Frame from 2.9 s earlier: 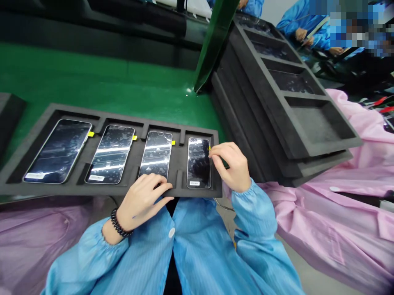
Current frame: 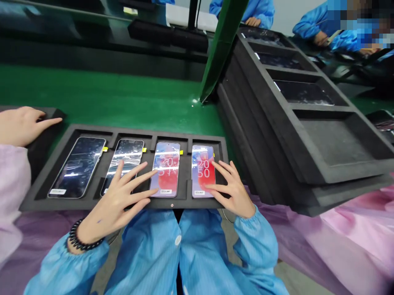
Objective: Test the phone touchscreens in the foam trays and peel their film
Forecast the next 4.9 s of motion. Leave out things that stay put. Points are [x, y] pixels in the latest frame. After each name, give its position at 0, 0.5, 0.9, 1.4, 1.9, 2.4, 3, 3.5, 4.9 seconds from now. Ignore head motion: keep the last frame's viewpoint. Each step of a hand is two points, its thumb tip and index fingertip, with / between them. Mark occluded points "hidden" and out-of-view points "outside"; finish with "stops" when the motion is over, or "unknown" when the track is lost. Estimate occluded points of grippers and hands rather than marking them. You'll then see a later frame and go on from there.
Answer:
left hand: [146, 195]/[162, 189] [152, 166]/[163, 148] [155, 163]/[162, 152] [155, 162]/[160, 143] [156, 161]/[161, 149] [152, 157]/[160, 146] [153, 158]/[159, 147] [153, 158]/[159, 148] [155, 161]/[159, 150]
right hand: [211, 187]/[204, 185] [213, 167]/[210, 150] [209, 164]/[203, 154] [212, 163]/[212, 145] [207, 161]/[204, 148] [210, 158]/[207, 149] [204, 162]/[199, 152] [217, 174]/[210, 166] [213, 206]/[205, 197]

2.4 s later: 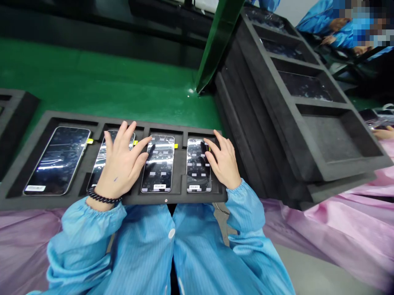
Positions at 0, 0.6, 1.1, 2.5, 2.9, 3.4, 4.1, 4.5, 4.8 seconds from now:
left hand: [144, 151]/[153, 138] [145, 152]/[152, 140] [145, 152]/[152, 141] [147, 155]/[152, 143] [147, 156]/[153, 143] [138, 158]/[145, 142] [124, 170]/[130, 152] stops
right hand: [206, 152]/[203, 142] [200, 156]/[195, 146] [213, 169]/[206, 160] [208, 200]/[200, 191] [209, 189]/[197, 178] [158, 149]/[155, 141] [172, 151]/[169, 143] [153, 168]/[149, 157] [161, 171]/[158, 161]

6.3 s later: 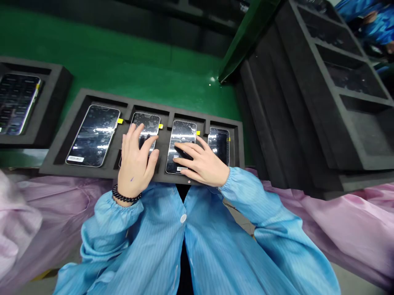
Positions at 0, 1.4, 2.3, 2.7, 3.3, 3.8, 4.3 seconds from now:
left hand: [155, 150]/[159, 137] [180, 139]/[182, 125] [195, 138]/[197, 129] [193, 137]/[196, 129] [194, 138]/[194, 129] [190, 136]/[189, 127] [184, 137]/[179, 128]
right hand: [180, 169]/[175, 158] [236, 156]/[245, 138] [214, 138]/[209, 133] [215, 138]/[210, 134] [215, 137]/[211, 134] [221, 137]/[217, 134] [230, 138]/[227, 135]

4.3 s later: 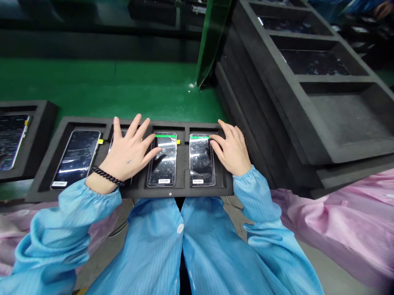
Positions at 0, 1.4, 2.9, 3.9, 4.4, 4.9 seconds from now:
left hand: [160, 147]/[159, 138] [159, 203]/[152, 188] [167, 146]/[169, 134] [176, 149]/[177, 137] [178, 172]/[179, 152] [177, 194]/[177, 171]
right hand: [210, 141]/[209, 138] [215, 189]/[211, 184] [194, 142]/[191, 133] [191, 155]/[189, 148] [193, 166]/[190, 156] [194, 186]/[190, 178]

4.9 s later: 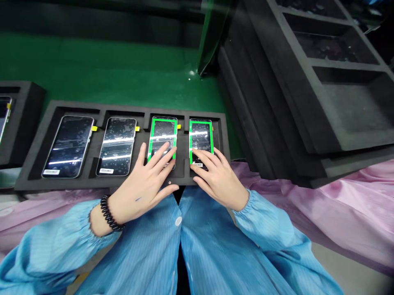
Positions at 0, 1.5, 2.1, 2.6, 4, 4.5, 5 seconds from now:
left hand: [178, 184]/[177, 161] [152, 185]/[151, 172] [111, 153]/[120, 145] [108, 150]/[117, 143] [110, 152]/[117, 145] [113, 151]/[118, 145] [113, 152]/[118, 145]
right hand: [194, 176]/[191, 169] [221, 174]/[217, 171] [182, 177]/[178, 170] [166, 162]/[163, 152] [153, 177]/[150, 169] [173, 173]/[170, 168] [178, 169]/[174, 162]

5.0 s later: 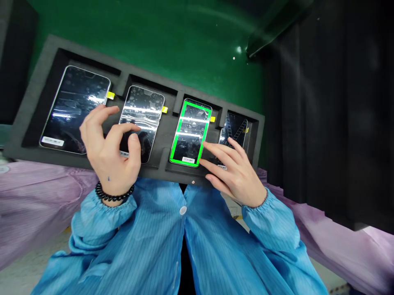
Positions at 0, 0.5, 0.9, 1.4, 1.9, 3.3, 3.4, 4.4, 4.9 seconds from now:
right hand: [207, 173]/[201, 162] [229, 143]/[221, 134] [254, 131]/[247, 123] [248, 134]/[240, 127] [237, 154]/[230, 146] [230, 122]/[225, 117] [230, 124]/[224, 118] [238, 164]/[231, 151] [243, 189]/[235, 174]

